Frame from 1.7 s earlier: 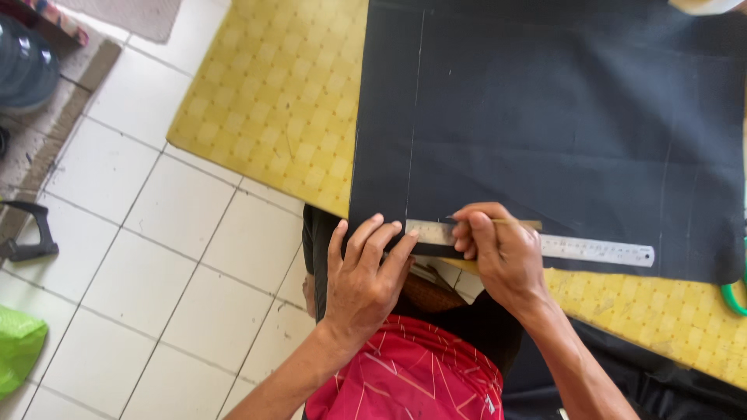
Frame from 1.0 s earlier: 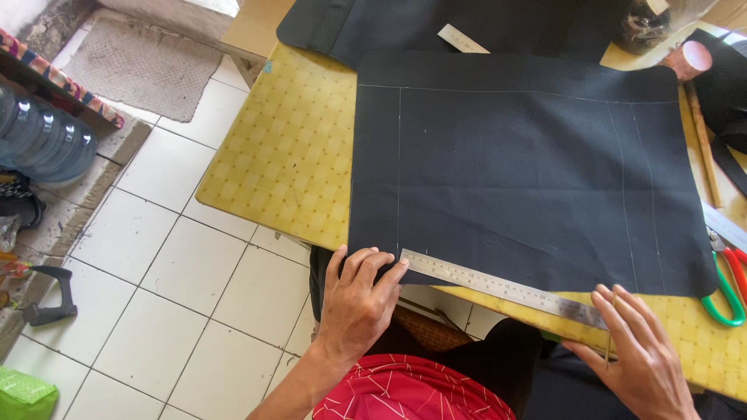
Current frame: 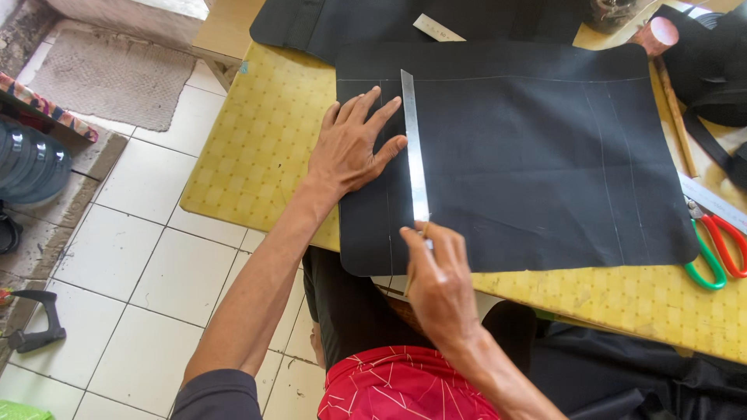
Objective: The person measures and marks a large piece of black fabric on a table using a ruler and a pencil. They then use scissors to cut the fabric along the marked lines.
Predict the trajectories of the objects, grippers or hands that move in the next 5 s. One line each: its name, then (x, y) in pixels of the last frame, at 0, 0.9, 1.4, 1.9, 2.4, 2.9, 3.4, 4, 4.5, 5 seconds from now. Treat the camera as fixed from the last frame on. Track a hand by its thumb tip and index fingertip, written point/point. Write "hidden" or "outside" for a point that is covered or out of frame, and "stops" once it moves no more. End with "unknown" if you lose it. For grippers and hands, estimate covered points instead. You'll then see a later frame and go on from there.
short steel ruler: (416, 157) (405, 187) stops
thin yellowish pencil: (413, 271) (426, 311) (425, 311) (425, 311) (424, 309) (424, 309) (425, 311) (431, 310) (455, 90) (454, 99)
left hand: (407, 135)/(401, 97) (407, 158)/(397, 121) (407, 157)/(398, 120) (407, 158)/(399, 121) (407, 159)/(399, 121) (407, 160)/(399, 121) (409, 160)/(399, 122) (411, 191)/(399, 120) stops
right hand: (421, 249)/(406, 231) (413, 295)/(410, 295) (409, 296)/(408, 296) (408, 297)/(407, 296) (408, 296)/(407, 296) (408, 296)/(407, 296) (409, 296)/(408, 296) (414, 298)/(413, 286) (444, 86)/(433, 84) (441, 90)/(428, 89)

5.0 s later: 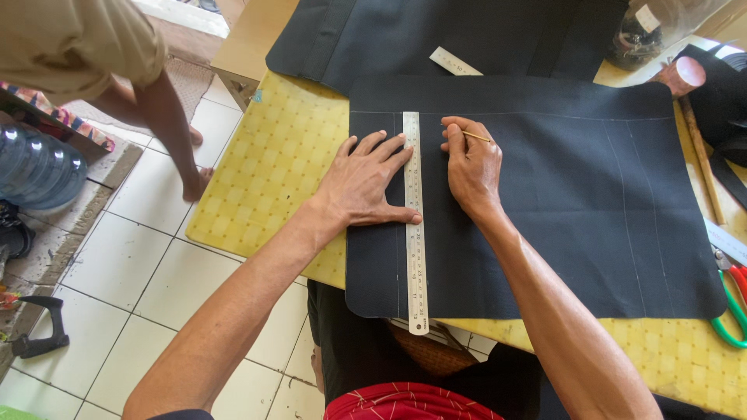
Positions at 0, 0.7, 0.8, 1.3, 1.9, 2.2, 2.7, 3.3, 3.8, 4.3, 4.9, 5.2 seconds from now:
black fabric panel with marked lines: (523, 196) (523, 196) (523, 196) (523, 196) (523, 196) (523, 196) (523, 196) (523, 196) (506, 208) (455, 206) stops
short steel ruler: (414, 220) (415, 217) (415, 218) (415, 221) (415, 222) (413, 221) (414, 217) (414, 292) (646, 283) (723, 250) (714, 249) (715, 248)
thin yellowish pencil: (469, 134) (468, 133) (470, 132) (461, 122) (445, 117) (437, 114) hidden hidden outside outside outside outside
left hand: (425, 223)/(411, 151) (420, 234)/(412, 150) (419, 233)/(411, 149) (428, 232)/(411, 150) (428, 233)/(412, 151) (425, 233)/(411, 152) (421, 233)/(412, 149) (422, 308)/(409, 215) (367, 309)/(387, 285) (281, 280)/(283, 248) (391, 300)/(376, 257) (396, 315)/(374, 258)
right hand: (455, 125)/(442, 123) (454, 126)/(440, 124) (455, 124)/(442, 123) (450, 115)/(439, 114) (433, 112)/(424, 112) (425, 111)/(418, 113) (434, 246)/(428, 249) (434, 393)/(412, 390) (636, 401)/(614, 389) (736, 324)/(740, 328) stops

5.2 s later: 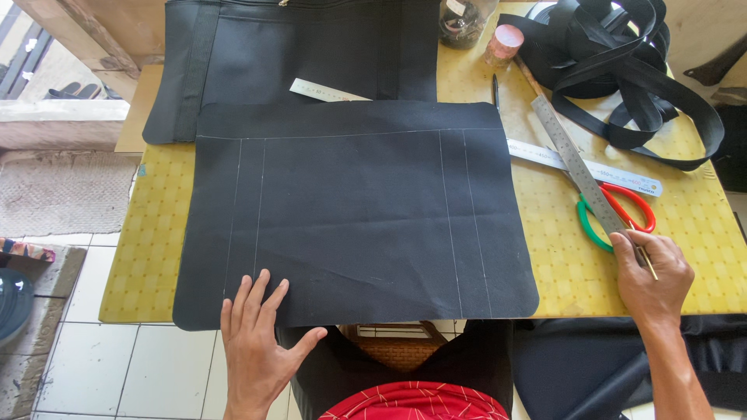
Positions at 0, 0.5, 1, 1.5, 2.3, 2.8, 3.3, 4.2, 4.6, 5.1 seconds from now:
black fabric panel with marked lines: (355, 211) (362, 218) (371, 220) (375, 219) (364, 217) (364, 216) (364, 215) (358, 241) stops
left hand: (322, 328)/(284, 284) (313, 324)/(286, 284) (313, 323)/(285, 284) (315, 322)/(285, 283) (311, 322)/(283, 286) (312, 324)/(283, 285) (310, 324)/(284, 286) (272, 342)/(279, 326) (264, 354)/(270, 324) (253, 357)/(261, 324)
right hand: (617, 237)/(622, 236) (618, 236)/(623, 236) (615, 225)/(618, 228) (605, 216)/(607, 219) (617, 239)/(627, 238) (617, 238)/(628, 236) (621, 235)/(632, 232) (623, 230)/(620, 222) (625, 231)/(629, 232) (626, 233)/(632, 234)

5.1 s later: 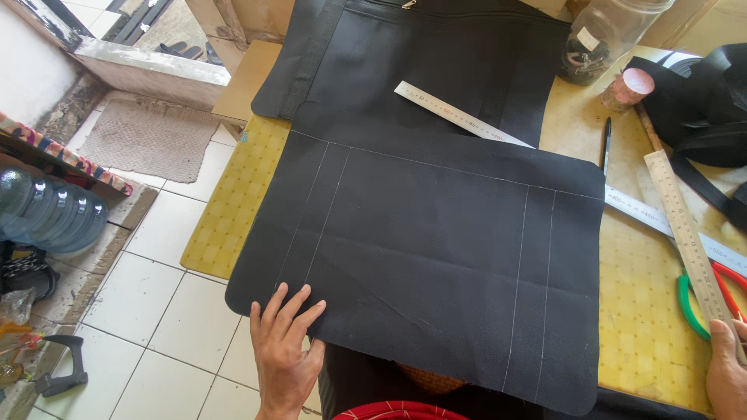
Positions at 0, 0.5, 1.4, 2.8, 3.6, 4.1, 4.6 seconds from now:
black fabric panel with marked lines: (425, 251) (421, 250) (420, 246) (414, 240) (419, 243) (428, 257) (428, 259)
short steel ruler: (690, 243) (693, 243) (706, 208) (688, 182) (674, 180) (663, 172) (663, 172)
thin yellowish pencil: hidden outside outside (730, 240) hidden hidden hidden
left hand: (306, 336)/(324, 306) (309, 327)/(315, 308) (296, 333)/(251, 308) (273, 325)/(265, 312) (280, 321)/(270, 311) stops
right hand: (720, 319)/(726, 322) (724, 325)/(732, 325) (739, 264)/(741, 263) (736, 242)/(715, 226) (731, 241)/(731, 236) (658, 203)/(657, 196) (540, 189)/(553, 159)

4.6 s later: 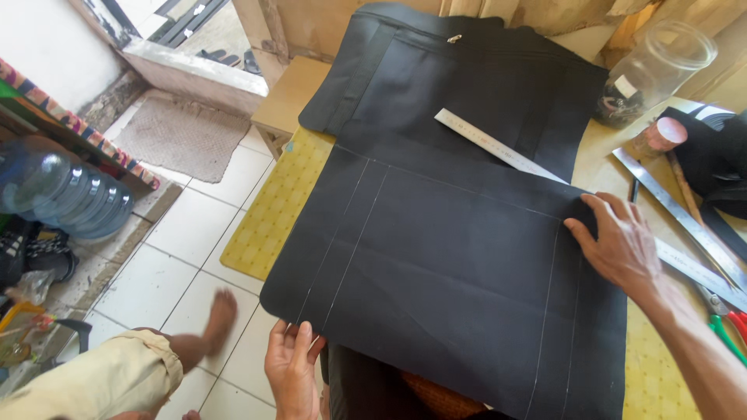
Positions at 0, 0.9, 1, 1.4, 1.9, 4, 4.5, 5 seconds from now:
black fabric panel with marked lines: (455, 280) (451, 274) (450, 275) (451, 277) (459, 265) (448, 272) stops
left hand: (305, 326)/(296, 315) (306, 309)/(295, 298) (307, 309)/(295, 297) (305, 309)/(291, 298) (304, 263)/(281, 251) unknown
right hand: (569, 223)/(584, 196) (566, 223)/(593, 185) (567, 223)/(592, 185) (573, 222)/(593, 191) (579, 219)/(602, 194) (581, 223)/(602, 198) (581, 222)/(603, 195) (582, 220)/(589, 215)

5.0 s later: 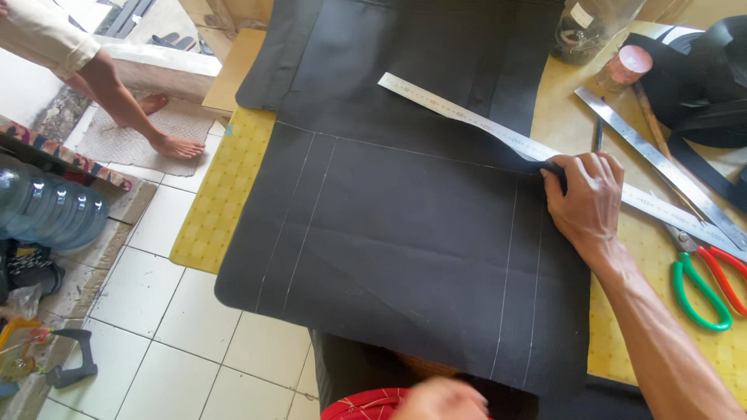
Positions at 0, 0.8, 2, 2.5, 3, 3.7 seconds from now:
black fabric panel with marked lines: (411, 239) (447, 249) (393, 183) (397, 173) (395, 189) (394, 202)
scissors with red and green handles: (698, 262) (698, 262) (698, 262) (704, 267) (702, 301) outside
left hand: (477, 404)/(481, 401) (255, 193)/(233, 162) outside (439, 355)/(445, 345) (448, 361)/(458, 366) (464, 371)/(468, 370)
right hand: (547, 170)/(554, 163) (666, 226)/(673, 220) (512, 343)/(524, 302) (713, 304)/(733, 268) (701, 337)/(726, 347) outside

